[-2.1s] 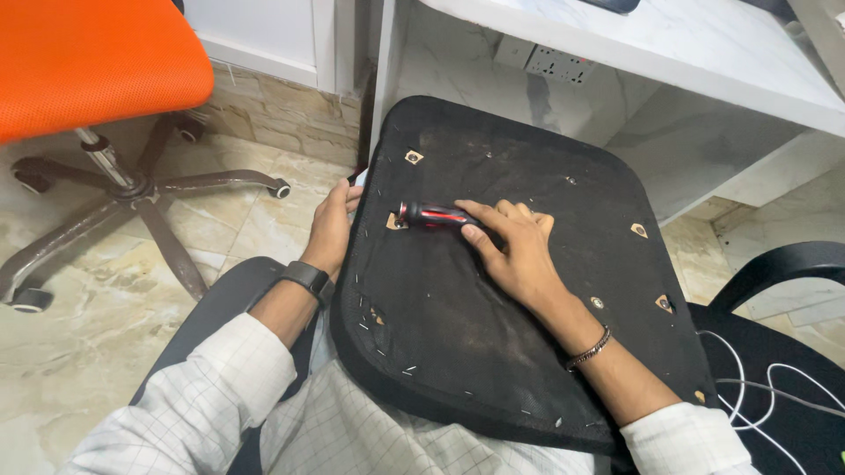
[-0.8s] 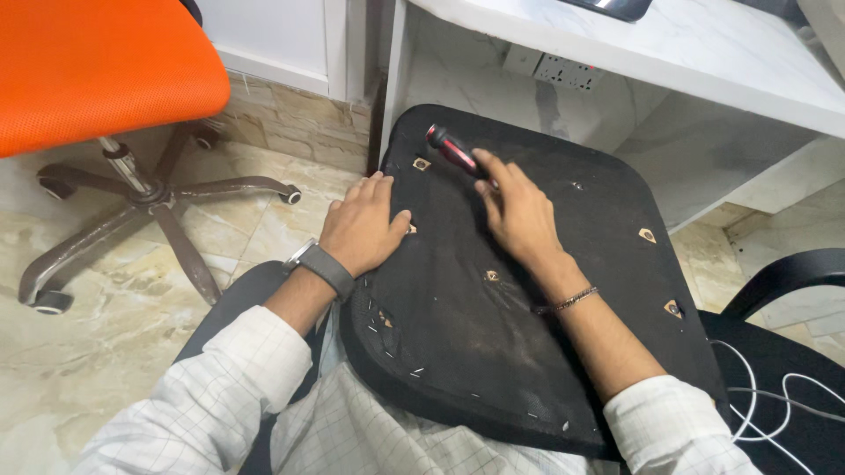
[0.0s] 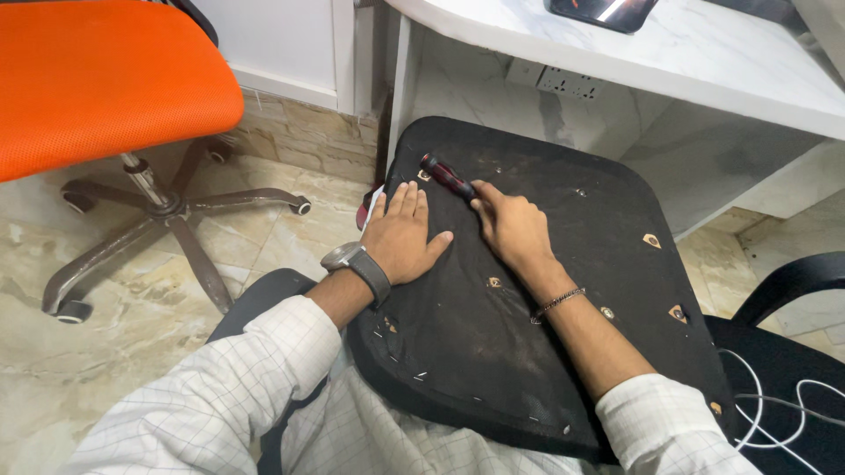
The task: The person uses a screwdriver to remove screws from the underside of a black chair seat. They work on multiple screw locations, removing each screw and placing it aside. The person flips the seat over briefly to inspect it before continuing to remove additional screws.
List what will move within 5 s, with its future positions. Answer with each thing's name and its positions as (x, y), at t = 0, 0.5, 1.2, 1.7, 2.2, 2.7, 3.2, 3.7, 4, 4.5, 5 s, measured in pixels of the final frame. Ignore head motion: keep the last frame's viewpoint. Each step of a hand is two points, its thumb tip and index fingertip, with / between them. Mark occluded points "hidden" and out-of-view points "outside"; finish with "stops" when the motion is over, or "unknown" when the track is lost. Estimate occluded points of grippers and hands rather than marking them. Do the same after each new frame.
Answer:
red and black screwdriver: (469, 193) (491, 206) (581, 283) (509, 258) (510, 263) (580, 294) (619, 324) (619, 313) (616, 322) (621, 308) (669, 315)
black chair seat: (531, 285) (531, 285) (504, 271) (486, 266) (493, 268) stops
left hand: (449, 235)/(418, 191) (444, 235)/(410, 186) (387, 230)/(372, 229) (426, 266)/(416, 217) (467, 313)/(439, 211) (479, 309)/(474, 241) (560, 315)/(556, 253) (557, 301)/(566, 249) (557, 303)/(580, 270) (563, 306)/(573, 227) (561, 322)/(561, 267)
right hand: (475, 201)/(475, 182) (501, 214)/(502, 201) (587, 300)/(591, 282) (524, 277)/(514, 248) (531, 283)/(527, 260) (593, 315)/(598, 285) (638, 344)/(643, 321) (632, 334)/(639, 314) (631, 341)/(631, 331) (629, 331)/(638, 313) (685, 325)/(692, 323)

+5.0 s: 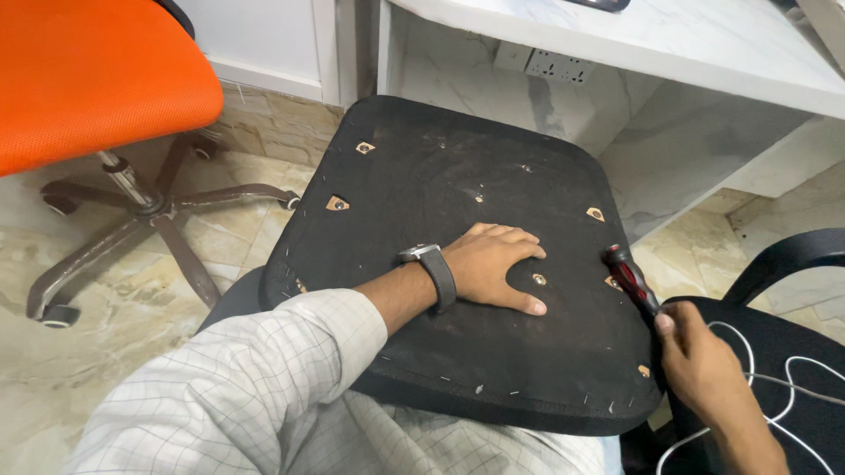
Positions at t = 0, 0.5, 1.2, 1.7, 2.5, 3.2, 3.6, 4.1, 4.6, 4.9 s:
red and black screwdriver: (647, 300) (615, 240) (614, 236) (605, 223) (618, 248) (609, 245) (620, 252) (576, 266) (520, 290) (523, 270)
left hand: (538, 311)/(538, 255) (535, 310)/(537, 255) (539, 288)/(531, 275) (542, 285)/(531, 279) (543, 288)/(530, 279) (544, 291)/(532, 285) (546, 294)/(531, 285) (483, 159)/(479, 140) (507, 304)/(503, 272) (510, 287)/(504, 253)
right hand: (662, 309)/(670, 307) (623, 249)/(640, 250) (568, 260)/(566, 253) (568, 255)/(564, 252) (575, 262)/(562, 259) (563, 266)/(561, 265) (565, 263)/(569, 277) (567, 300)/(585, 318) (536, 330)/(548, 303) (543, 295)/(548, 281)

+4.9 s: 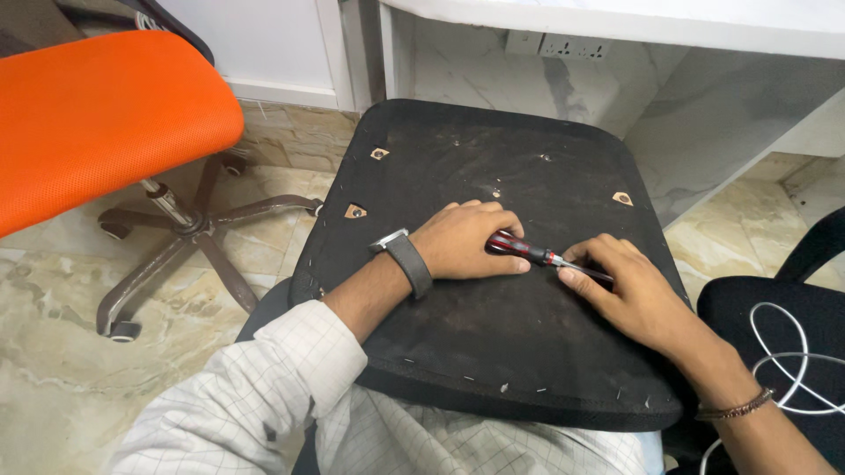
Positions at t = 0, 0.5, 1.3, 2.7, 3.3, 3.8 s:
red and black screwdriver: (537, 256) (539, 354) (531, 297) (587, 233) stops
left hand: (524, 275)/(518, 241) (499, 366)/(495, 337) (521, 299)/(512, 264) (545, 245)/(548, 211) (531, 214)/(475, 268) (428, 152)/(393, 216)
right hand: (561, 280)/(567, 265) (571, 371)/(574, 353) (581, 277)/(576, 267) (569, 271)/(587, 249) (619, 228)/(636, 291) (693, 207)/(657, 272)

